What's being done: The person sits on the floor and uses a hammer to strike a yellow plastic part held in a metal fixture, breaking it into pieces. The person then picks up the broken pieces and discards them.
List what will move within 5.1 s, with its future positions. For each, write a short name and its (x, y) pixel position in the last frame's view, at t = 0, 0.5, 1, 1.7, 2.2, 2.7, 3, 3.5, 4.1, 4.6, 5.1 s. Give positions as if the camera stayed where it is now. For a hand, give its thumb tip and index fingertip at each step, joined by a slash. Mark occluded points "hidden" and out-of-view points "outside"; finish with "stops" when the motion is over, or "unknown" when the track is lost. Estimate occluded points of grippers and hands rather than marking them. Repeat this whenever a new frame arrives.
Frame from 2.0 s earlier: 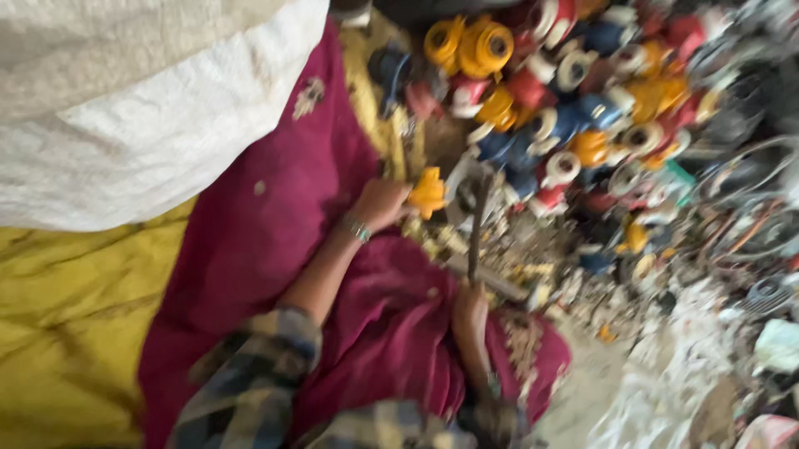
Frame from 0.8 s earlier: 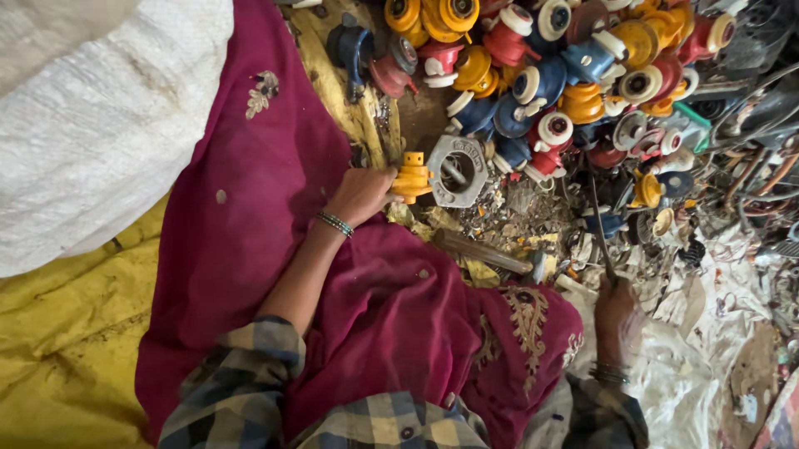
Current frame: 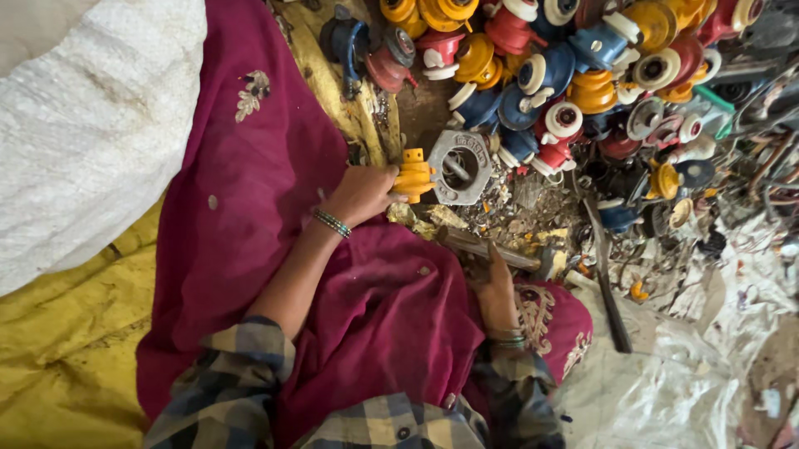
yellow plastic part: (413, 176) (416, 175) (411, 176) (408, 167) (415, 177) (412, 182) (419, 181) (438, 217) (465, 229) (430, 242) (388, 217)
hammer with wooden handle: (497, 253) (527, 250) (498, 236) (503, 217) (493, 230) (497, 266) (458, 280) (459, 314) stops
left hand: (408, 201)/(387, 182) (407, 199)/(390, 178) (404, 198)/(386, 181) (397, 188)/(385, 178) (403, 199)/(386, 184) (394, 192)/(396, 171) (400, 205)/(404, 168) (431, 249)/(421, 210) (445, 263)/(450, 225) (434, 287)/(471, 230) (367, 238)/(349, 229)
right hand: (474, 264)/(487, 236) (530, 250)/(536, 243) (478, 255)/(488, 250) (488, 237)/(501, 236) (476, 252)/(477, 246) (500, 254)/(483, 263) (466, 285)/(459, 283) (464, 274)/(472, 202) (482, 239)/(458, 217) (439, 225)/(403, 215) (429, 231)/(400, 255)

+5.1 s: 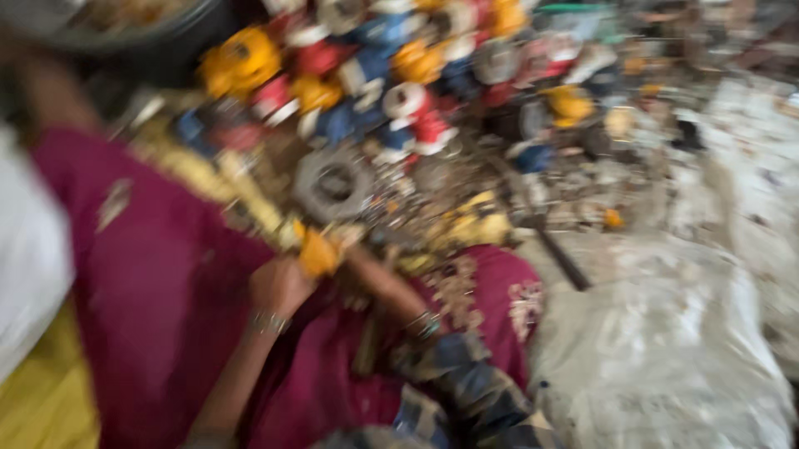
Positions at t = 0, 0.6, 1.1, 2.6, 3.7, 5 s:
yellow plastic part: (318, 252) (333, 204) (338, 206) (355, 201) (359, 208) (355, 209)
hammer with wooden handle: (375, 306) (384, 292) (394, 296) (369, 253) (445, 245) (541, 247)
left hand: (315, 277)/(297, 276) (331, 228)/(320, 229) (339, 223)/(327, 227) (342, 224)/(337, 220) (343, 230)/(338, 227) (328, 219)/(328, 222)
right hand: (351, 247)/(339, 279) (400, 286)/(400, 276) (402, 276)/(394, 281) (375, 267)/(395, 239) (418, 253)/(429, 231) (490, 254)/(488, 233)

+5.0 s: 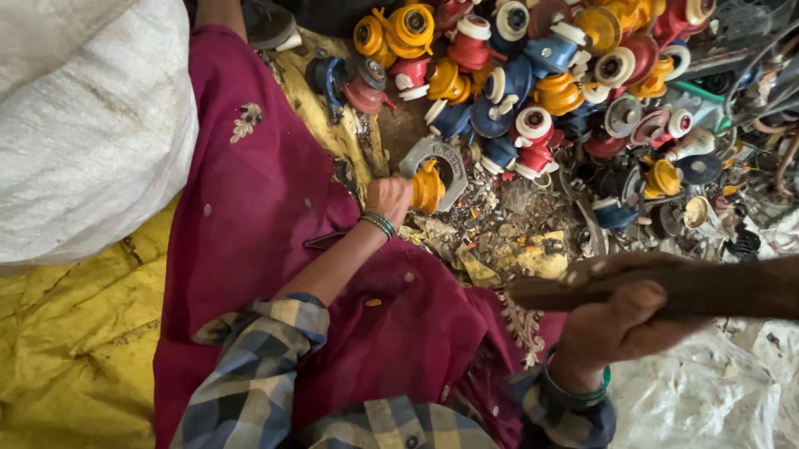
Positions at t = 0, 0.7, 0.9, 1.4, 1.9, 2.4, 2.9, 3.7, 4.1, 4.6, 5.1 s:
yellow plastic part: (427, 188) (429, 188) (428, 191) (428, 190) (426, 180) (419, 180) (407, 192) (418, 196) (409, 217) (411, 196) (415, 189)
hammer with wooden handle: (712, 289) (705, 278) (470, 239) (697, 292) (658, 227) (479, 240) (457, 258) (454, 256) (454, 255) (456, 256) (460, 257)
left hand: (398, 189)/(396, 193) (402, 190)/(401, 192) (407, 187)/(404, 190) (401, 189)/(399, 193) (400, 185)/(398, 190) (392, 190)/(390, 195) (419, 221)/(398, 183) (394, 189)/(405, 169) (386, 201)/(387, 197) (383, 197)/(380, 198) (391, 178)/(390, 182)
right hand: (630, 278)/(630, 258) (603, 271)/(624, 248) (464, 253)/(478, 246) (575, 270)/(583, 252) (596, 256)/(627, 245) (467, 257)/(476, 259) (456, 260)/(453, 263) (451, 258)/(452, 267) (450, 257)/(452, 264) (449, 258)/(452, 264) (448, 267)/(459, 257)

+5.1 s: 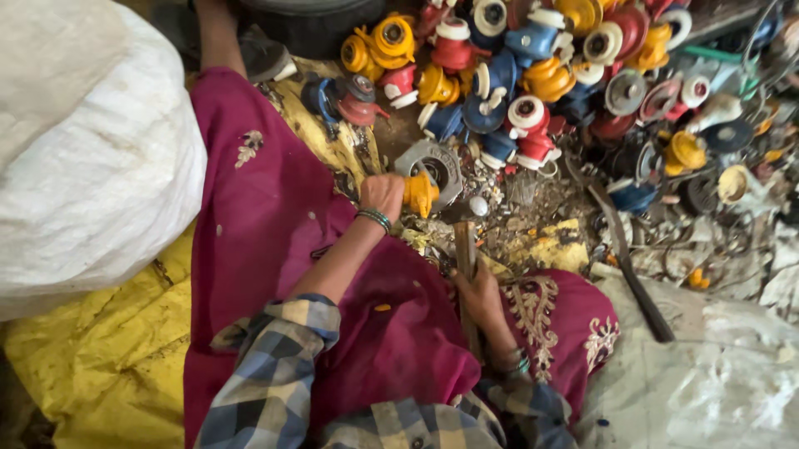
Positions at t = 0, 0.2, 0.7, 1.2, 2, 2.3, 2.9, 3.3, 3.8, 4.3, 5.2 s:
hammer with wooden handle: (466, 256) (468, 248) (567, 235) (493, 234) (550, 223) (545, 222) (696, 257) (478, 246) (459, 266) (578, 237) (681, 251)
left hand: (395, 184)/(395, 189) (402, 184)/(401, 189) (403, 185)/(403, 190) (406, 182)/(406, 188) (400, 183)/(400, 188) (400, 182)/(400, 186) (400, 186)/(400, 190) (395, 185)/(395, 190) (386, 178)/(385, 174) (390, 183)/(388, 183) (392, 182)/(390, 181)
right hand: (453, 266)/(466, 256) (455, 276)/(473, 261) (521, 275)/(523, 265) (487, 259)/(489, 262) (538, 261)/(528, 268) (508, 246)/(532, 225) (548, 249)/(557, 238) (477, 255)/(475, 267) (460, 264)/(456, 277) (550, 264)/(541, 255) (604, 250)/(610, 240)

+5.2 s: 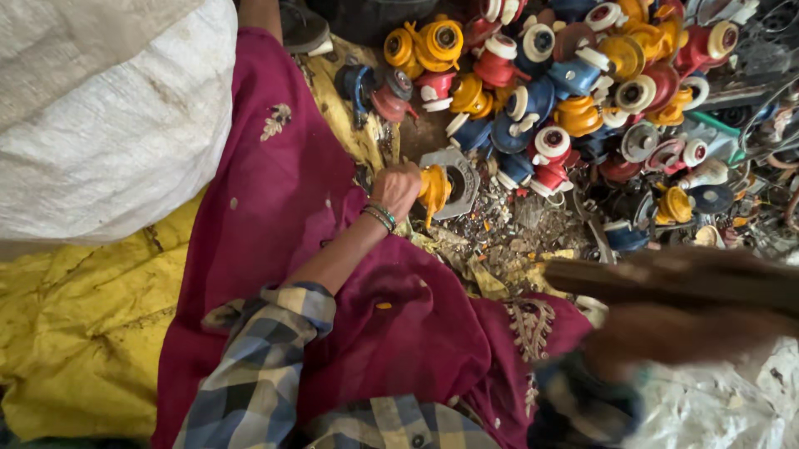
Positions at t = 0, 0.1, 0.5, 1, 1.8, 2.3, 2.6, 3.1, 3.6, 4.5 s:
yellow plastic part: (433, 190) (433, 183) (433, 179) (418, 188) (435, 192) (416, 188) (412, 188) (439, 187) (436, 184) (436, 180)
hammer with wooden handle: (712, 287) (572, 233) (486, 260) (465, 275) (593, 266) (491, 268) (580, 256) (521, 248) (503, 231) (711, 296)
left hand: (408, 179)/(406, 177) (410, 176)/(407, 176) (408, 176)/(406, 176) (401, 196)/(391, 188) (412, 184)/(409, 185) (398, 182)/(395, 187) (392, 189)/(389, 190) (417, 177)/(416, 180) stops
right hand: (639, 276)/(641, 268) (523, 249)/(530, 244) (487, 268)/(475, 282) (468, 273)/(458, 289) (544, 295)/(548, 286) (485, 273)/(490, 280) (558, 275)/(556, 273) (506, 273)/(506, 270) (496, 260)/(499, 261) (711, 291)/(692, 266)

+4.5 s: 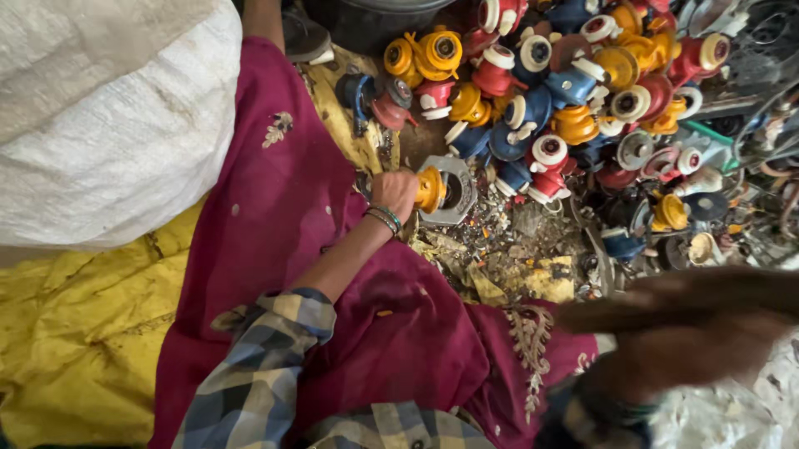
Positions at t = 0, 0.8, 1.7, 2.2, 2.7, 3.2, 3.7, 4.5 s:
yellow plastic part: (429, 188) (427, 190) (425, 192) (424, 195) (419, 195) (421, 191) (402, 195) (435, 206)
hammer with wooden handle: (699, 303) (709, 297) (691, 276) (629, 238) (450, 263) (459, 267) stops
left hand: (407, 184)/(404, 186) (404, 182)/(401, 183) (399, 187)/(397, 187) (400, 187)/(398, 190) (400, 182)/(398, 186) (412, 210)/(404, 175) (409, 210)/(402, 182) (441, 229)/(428, 179)
right hand: (699, 298)/(680, 273) (681, 294)/(687, 266) (562, 272)/(566, 261) (583, 275)/(592, 255) (453, 282)/(461, 267) (464, 268)/(450, 283) (453, 265)/(449, 281) (455, 266)/(449, 284)

